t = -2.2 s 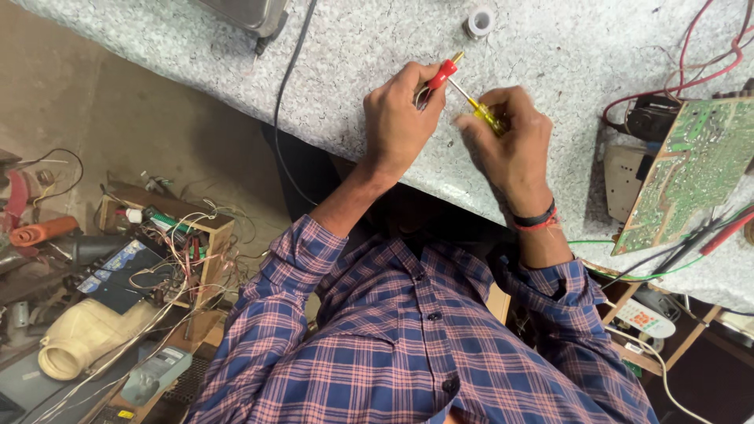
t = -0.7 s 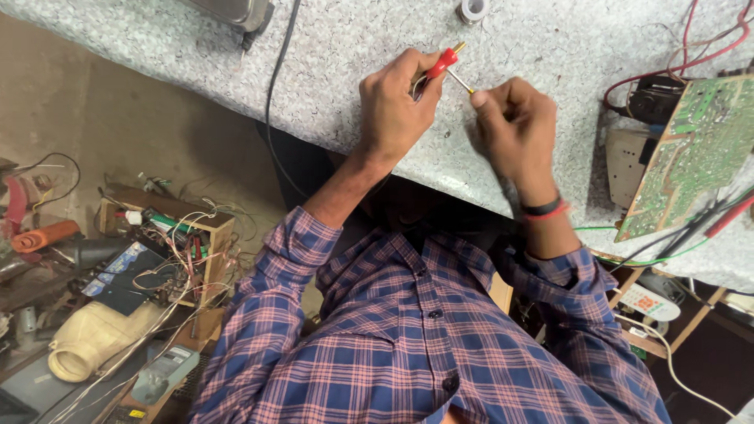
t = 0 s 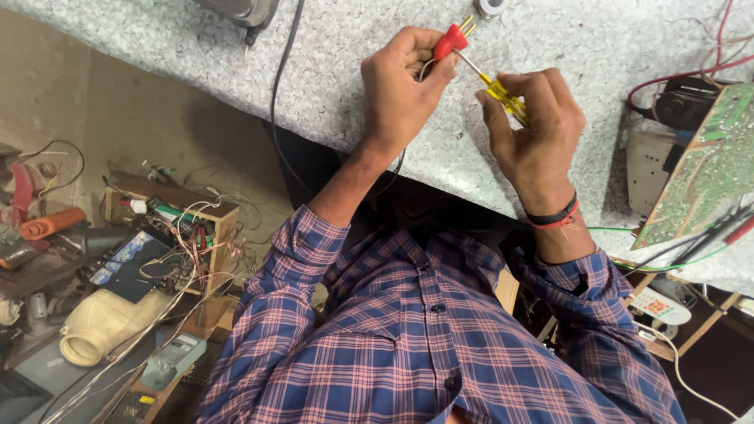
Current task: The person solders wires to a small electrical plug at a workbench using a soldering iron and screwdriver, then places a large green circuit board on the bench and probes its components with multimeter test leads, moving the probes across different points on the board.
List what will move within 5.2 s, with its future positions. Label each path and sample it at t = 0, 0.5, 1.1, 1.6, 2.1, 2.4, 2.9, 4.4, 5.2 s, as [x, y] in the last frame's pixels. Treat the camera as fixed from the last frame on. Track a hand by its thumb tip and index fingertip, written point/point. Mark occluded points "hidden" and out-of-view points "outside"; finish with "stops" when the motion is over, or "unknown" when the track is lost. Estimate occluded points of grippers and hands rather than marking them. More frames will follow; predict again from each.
red two-pin plug with black cord: [451, 41] [456, 55] [473, 178] [517, 231] [536, 213] [531, 210] [535, 213] [559, 210] [504, 252]
yellow-handled screwdriver: [495, 88] [490, 97] hidden hidden hidden hidden hidden [577, 55] [577, 55]
left hand: [455, 53]/[445, 40] [458, 64]/[444, 62] [462, 188]/[461, 159] [506, 243]/[516, 213] [520, 210]/[528, 195] [530, 206]/[538, 189] [536, 194]/[542, 180] [253, 60]/[263, 65] [374, 150]/[388, 146]
right hand: [487, 96]/[505, 90] [486, 101]/[500, 101] [512, 180]/[520, 173] [519, 231]/[511, 222] [535, 215]/[521, 214] [529, 211]/[516, 210] [533, 217]/[521, 212] [584, 199]/[555, 189] [508, 253]/[496, 252]

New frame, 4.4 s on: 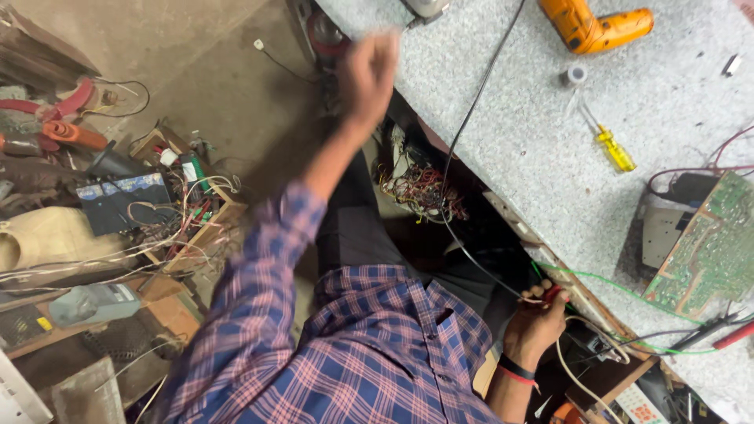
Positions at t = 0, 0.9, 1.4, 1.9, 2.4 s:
red two-pin plug with black cord: [550, 294] [495, 314] [506, 187] [522, 23] outside
black and yellow weighing scale: [426, 7] [426, 7] [426, 7] outside outside
left hand: [399, 55]/[396, 66] [436, 161]/[444, 167] unknown
right hand: [575, 288]/[550, 277] [499, 313]/[486, 314] unknown

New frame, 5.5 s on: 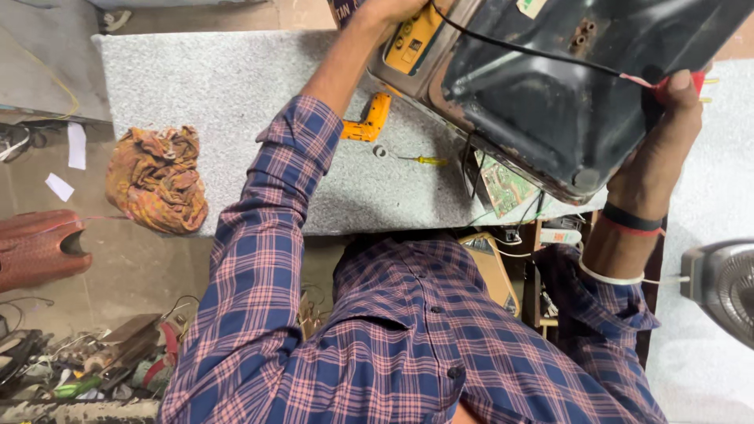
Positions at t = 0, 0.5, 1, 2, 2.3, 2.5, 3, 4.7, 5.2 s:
black and yellow weighing scale: [554, 82] [599, 71] hidden hidden hidden hidden hidden hidden hidden
orange cordless screwdriver: [370, 125] [370, 125] [370, 125] [357, 131] [307, 154] [304, 160] [304, 173] stops
large green circuit board: [504, 186] [504, 186] [504, 186] [504, 186] [504, 186] [504, 186] [518, 159] hidden [492, 213]
right hand: [688, 84]/[659, 79] [745, 24]/[698, 6] [740, 28]/[729, 20] [491, 162]/[488, 157] [436, 200]/[436, 189] [510, 179]/[516, 170] [514, 163]/[513, 165] [609, 266]/[605, 260] [560, 216]/[559, 209]

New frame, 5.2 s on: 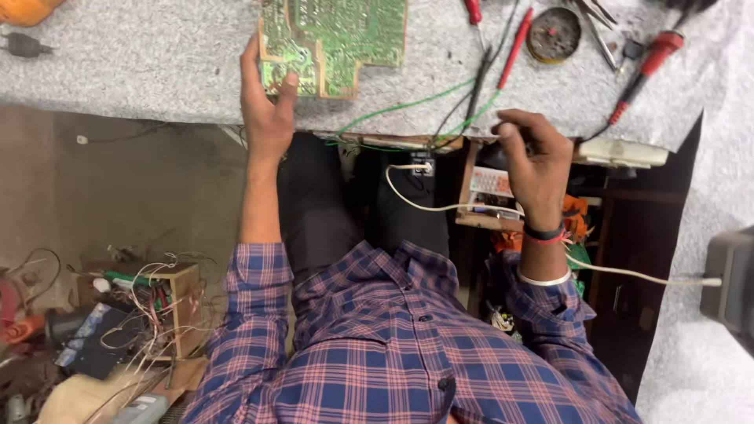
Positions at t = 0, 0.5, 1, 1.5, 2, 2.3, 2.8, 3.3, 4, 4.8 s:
large green circuit board: [330, 35] outside outside [298, 65] stops
red test probe with green lead: [515, 49] [515, 49] [515, 49] [515, 49] [519, 85] [514, 104] [504, 141] [446, 117] [460, 86] [545, 30]
left hand: [294, 76]/[262, 33] [300, 77]/[267, 40] [294, 82]/[262, 45] [313, 132]/[279, 108] [321, 149]/[321, 140] [348, 170]/[351, 158] [419, 160]/[419, 157] [419, 81]/[398, 89] outside [256, 89]/[251, 81]
right hand: [506, 126]/[505, 115] [522, 65]/[526, 54] [517, 42]/[519, 33] [523, 67]/[535, 64] [533, 88]/[532, 82] [560, 104]/[567, 99] [518, 142]/[502, 145] [424, 131]/[436, 119] [434, 88]/[426, 77] [538, 30]/[532, 34]

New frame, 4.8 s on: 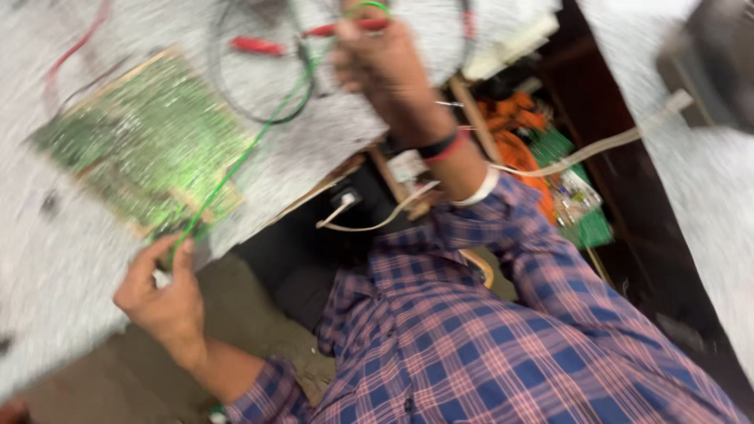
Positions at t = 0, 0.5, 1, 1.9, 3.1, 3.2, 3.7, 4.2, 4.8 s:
large green circuit board: [147, 141] [147, 141] [147, 141] [153, 145] [155, 135] [157, 138] [161, 128] [166, 125] [147, 150]
red test probe with green lead: [348, 27] [343, 72] [292, 181] [172, 116] [205, 56] [207, 58] [211, 99] [218, 101] [216, 111]
black test probe: [307, 61] [307, 61] [293, 161] [151, 220] [160, 239] [156, 243] [132, 226] [138, 211] [130, 233]
left hand: [186, 241]/[177, 240] [243, 226]/[219, 214] [289, 157]/[275, 141] [137, 213]/[133, 200] [132, 227]/[137, 210] [129, 229]/[134, 211] [124, 204]/[103, 200] [127, 186]/[106, 187] [134, 199]/[122, 200]
right hand: [343, 29]/[345, 31] [343, 93]/[361, 81] [306, 220]/[317, 192] [156, 130]/[157, 112] [172, 69]/[176, 57] [172, 68]/[177, 56] [182, 115]/[178, 104] [191, 124]/[185, 109] [179, 129]/[172, 120]

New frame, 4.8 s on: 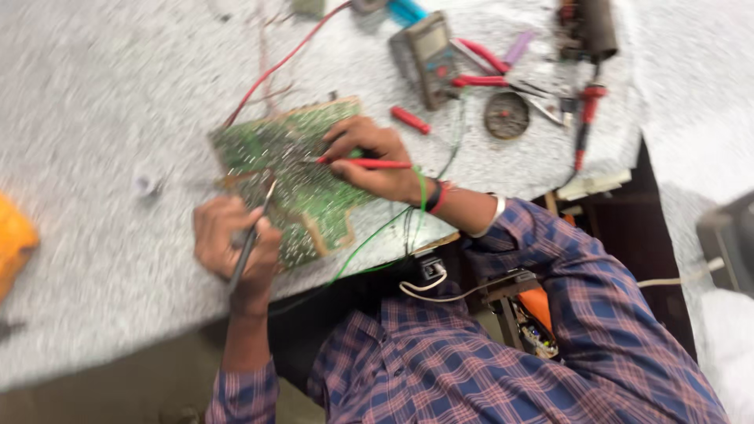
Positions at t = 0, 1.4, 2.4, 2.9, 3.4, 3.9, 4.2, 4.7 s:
large green circuit board: [295, 177] [314, 144] [319, 136] stops
red test probe with green lead: [371, 164] [416, 101] [387, 146] [389, 146] [380, 149] stops
black test probe: [247, 247] [279, 217] [286, 216] [286, 219] [281, 217] [279, 222] stops
left hand: [264, 216]/[257, 214] [288, 188]/[280, 188] [290, 190]/[288, 190] [292, 192]/[289, 190] [289, 190]/[288, 183] stops
right hand: [335, 169]/[332, 160] [379, 99]/[379, 87] [353, 151]/[351, 138] [352, 152]/[353, 142] [345, 160]/[344, 143] stops

